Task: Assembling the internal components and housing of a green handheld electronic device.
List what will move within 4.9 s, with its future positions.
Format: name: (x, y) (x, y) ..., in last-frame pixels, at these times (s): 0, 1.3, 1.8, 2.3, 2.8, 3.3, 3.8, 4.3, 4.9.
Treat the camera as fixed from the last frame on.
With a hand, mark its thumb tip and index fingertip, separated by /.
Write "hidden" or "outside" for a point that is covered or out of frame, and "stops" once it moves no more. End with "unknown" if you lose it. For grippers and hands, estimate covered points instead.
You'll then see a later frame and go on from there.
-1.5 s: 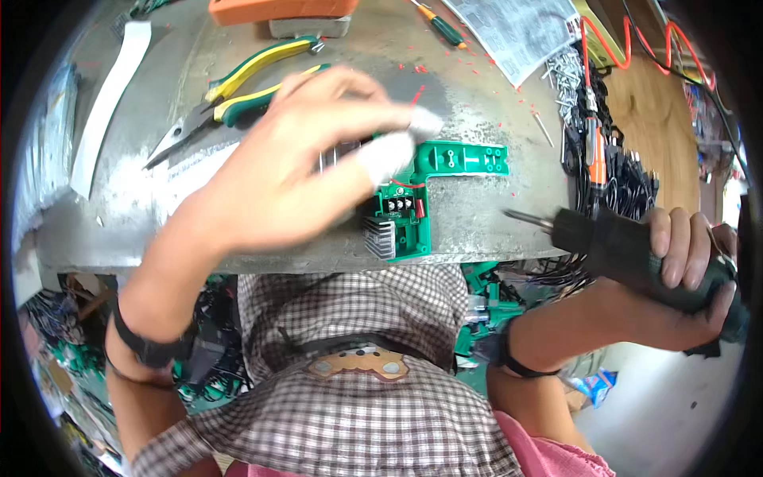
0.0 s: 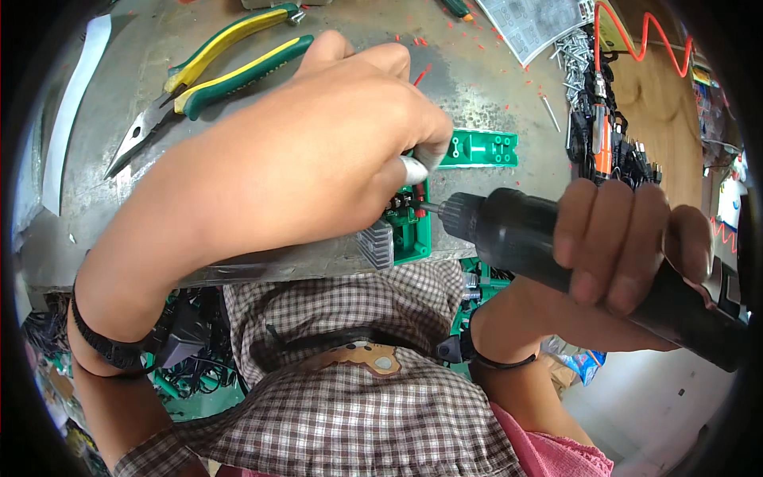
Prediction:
dark electric screwdriver: (584, 260) (662, 250) (638, 239) (567, 227) (565, 233) (567, 297) (730, 292) (569, 195) (570, 195)
green device housing with circuit board and heating plate: (408, 197) (395, 202) (403, 199) (398, 203) (403, 203) (406, 198) (378, 210) (342, 151) (420, 173)
left hand: (387, 162)/(402, 154) (407, 170)/(433, 142) (378, 173)/(409, 120) (364, 163)/(401, 148) (351, 168)/(398, 162) (360, 166)/(396, 162) (337, 159)/(389, 152) (304, 198)/(282, 88) (502, 373)/(527, 258)
right hand: (706, 328)/(692, 278) (690, 295)/(690, 227) (689, 299)/(696, 231) (697, 279)/(686, 235) (704, 318)/(697, 258) (693, 375)/(673, 305) (664, 359)/(690, 163) (579, 194)/(590, 182) (677, 180)/(643, 156)

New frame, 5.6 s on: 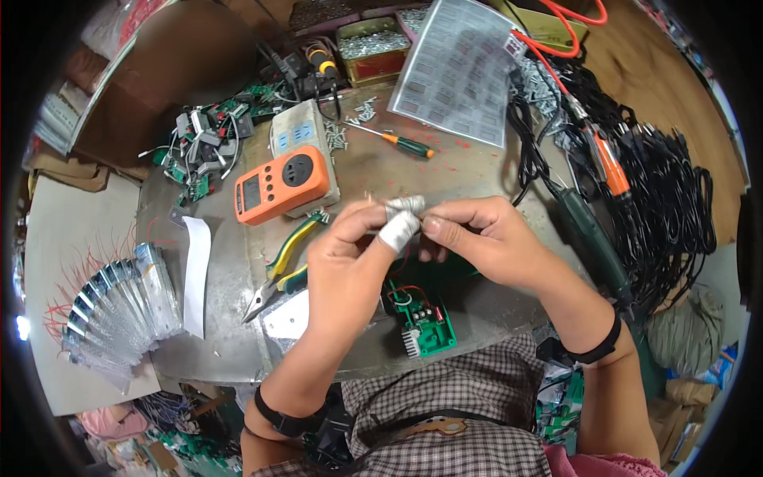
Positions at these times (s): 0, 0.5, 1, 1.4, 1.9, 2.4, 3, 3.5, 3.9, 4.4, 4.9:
dark electric screwdriver: (593, 238) (593, 238) (593, 238) (593, 238) (593, 238) (595, 218) (530, 294) (467, 328) (448, 334) (472, 322) (450, 325)
bundled black power cord: (525, 155) (514, 145) (498, 167) (486, 181) (484, 187) (475, 202) (463, 200) (451, 193) (456, 192) stops
left hand: (405, 228)/(400, 203) (397, 209)/(400, 185) (360, 227)/(365, 203) (382, 279)/(396, 260) (393, 301)/(417, 273) (393, 290)/(447, 258) (393, 283)/(443, 257) (404, 285)/(438, 251) (404, 281)/(439, 255) (394, 283)/(436, 257) (401, 293)/(453, 270)
right hand: (426, 227)/(409, 235) (405, 215)/(388, 222) (412, 228)/(400, 205) (429, 269)/(439, 262) (432, 302)/(437, 297) (590, 243)/(606, 214) (646, 273)/(570, 186) (516, 392)/(475, 346) (500, 413)/(427, 357) (577, 353)/(476, 308) (567, 407)/(436, 315)

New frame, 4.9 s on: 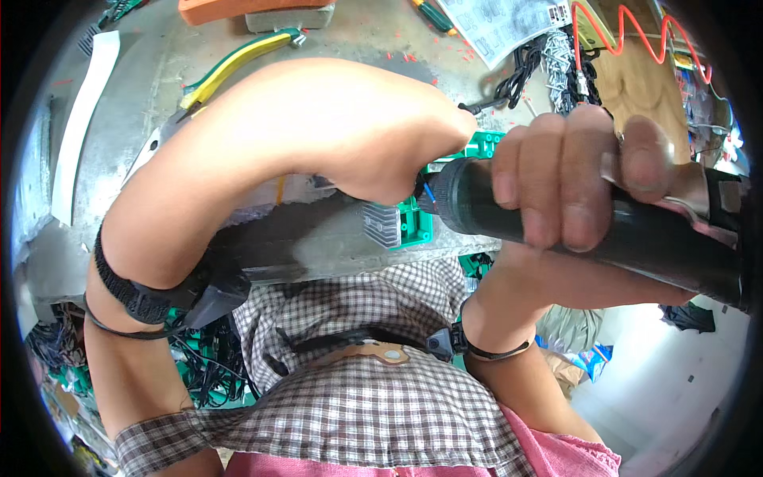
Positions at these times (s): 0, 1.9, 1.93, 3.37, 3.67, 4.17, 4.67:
dark electric screwdriver: (572, 221) (555, 192) stops
bundled black power cord: (520, 74) (543, 63) (544, 64) (537, 72) (537, 75) (534, 87) (525, 96)
left hand: (383, 165)/(455, 158) (417, 120)/(417, 119) (416, 122)/(418, 121) (388, 147)/(413, 130) (391, 153)/(419, 135) (381, 153)/(411, 139) (371, 163)/(431, 136)
right hand: (704, 323)/(658, 203) (460, 96)/(453, 83) (468, 92)/(460, 77) (464, 145)/(449, 173) (454, 153)/(445, 153) (440, 172)/(445, 156) (421, 203)/(436, 177)

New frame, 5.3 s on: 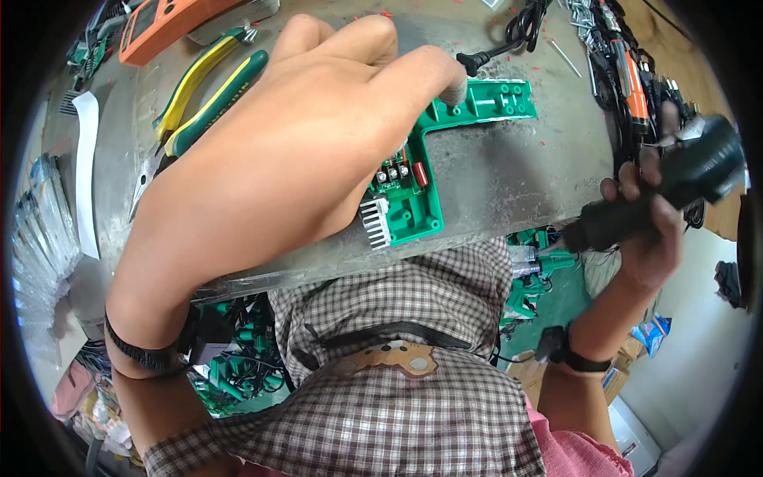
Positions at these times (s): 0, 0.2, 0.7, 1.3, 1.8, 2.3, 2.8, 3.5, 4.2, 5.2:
dark electric screwdriver: (656, 191) (652, 208) (599, 240) (594, 227) (600, 215) (608, 198) (627, 249) (692, 173) (599, 148) (599, 148)
bundled black power cord: (525, 26) (526, 12) (532, 13) (531, 14) (531, 16) (531, 15) (532, 12) (543, 49) stops
left hand: (343, 131)/(446, 95) (343, 128)/(452, 94) (376, 123)/(454, 97) (365, 128)/(446, 94) (361, 133)/(448, 95) (372, 129)/(430, 94) (361, 147)/(435, 110) (350, 173)/(386, 60) (327, 74)/(355, 51) (325, 132)/(367, 57)

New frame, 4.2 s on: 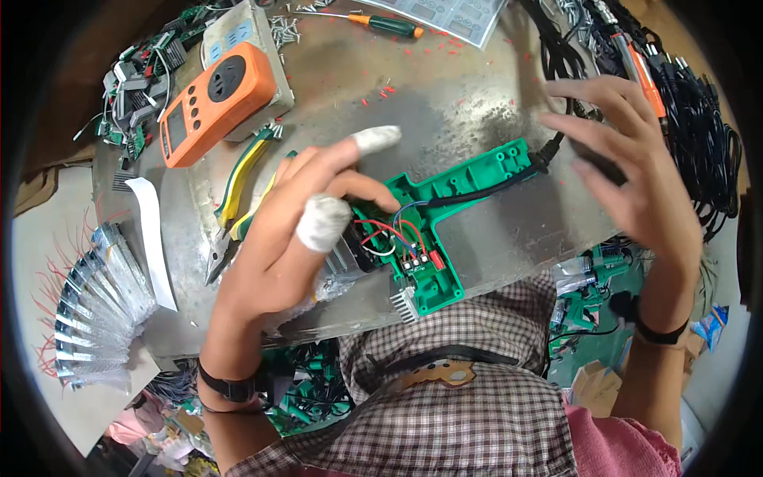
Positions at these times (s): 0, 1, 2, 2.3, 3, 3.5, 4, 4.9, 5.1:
green device housing with circuit board and heating plate: (399, 236) (399, 236) (389, 239) (401, 231) (379, 237) (386, 236) (404, 235) (392, 238) (392, 238)
bundled black power cord: (558, 57) (558, 57) (558, 57) (558, 57) (532, 50) (539, 50) (537, 36) (520, 33) (520, 33)
left hand: (336, 205)/(366, 139) (349, 233)/(372, 154) (349, 278)/(296, 195) (357, 273)/(300, 189) (332, 283)/(310, 214) (335, 292)/(305, 216) (398, 225)/(417, 168) (108, 131)/(94, 131) (120, 121)/(104, 114)
right hand: (582, 159)/(545, 120) (430, 262)/(410, 230) (392, 231)/(388, 212) (398, 223)/(384, 195) (542, 149)/(531, 131) (550, 149)/(538, 131) (534, 152)/(523, 132) (659, 208)/(661, 168) (657, 186)/(659, 152)

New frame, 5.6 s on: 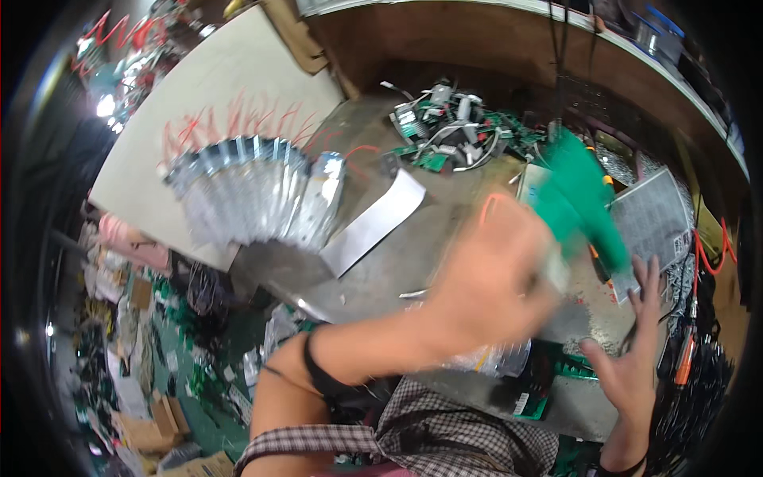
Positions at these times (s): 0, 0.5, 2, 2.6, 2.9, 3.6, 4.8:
green plastic housing cover: (577, 200) (698, 386) (552, 351) (558, 373) stops
small bunch of silver screws: hidden hidden hidden (588, 215) (591, 218) (591, 291) (580, 296)
left hand: (532, 258)/(531, 227) (594, 378)/(614, 289) (571, 421)/(618, 370) (559, 233)/(572, 207) (560, 238)/(566, 227) (552, 288)/(582, 284) (502, 420)/(535, 416)
right hand: (605, 334)/(648, 271) (661, 376)/(666, 353) (591, 356)/(592, 350) (576, 241)/(573, 229) (571, 242)/(572, 232) (571, 346)/(570, 333) (543, 427)/(550, 416)

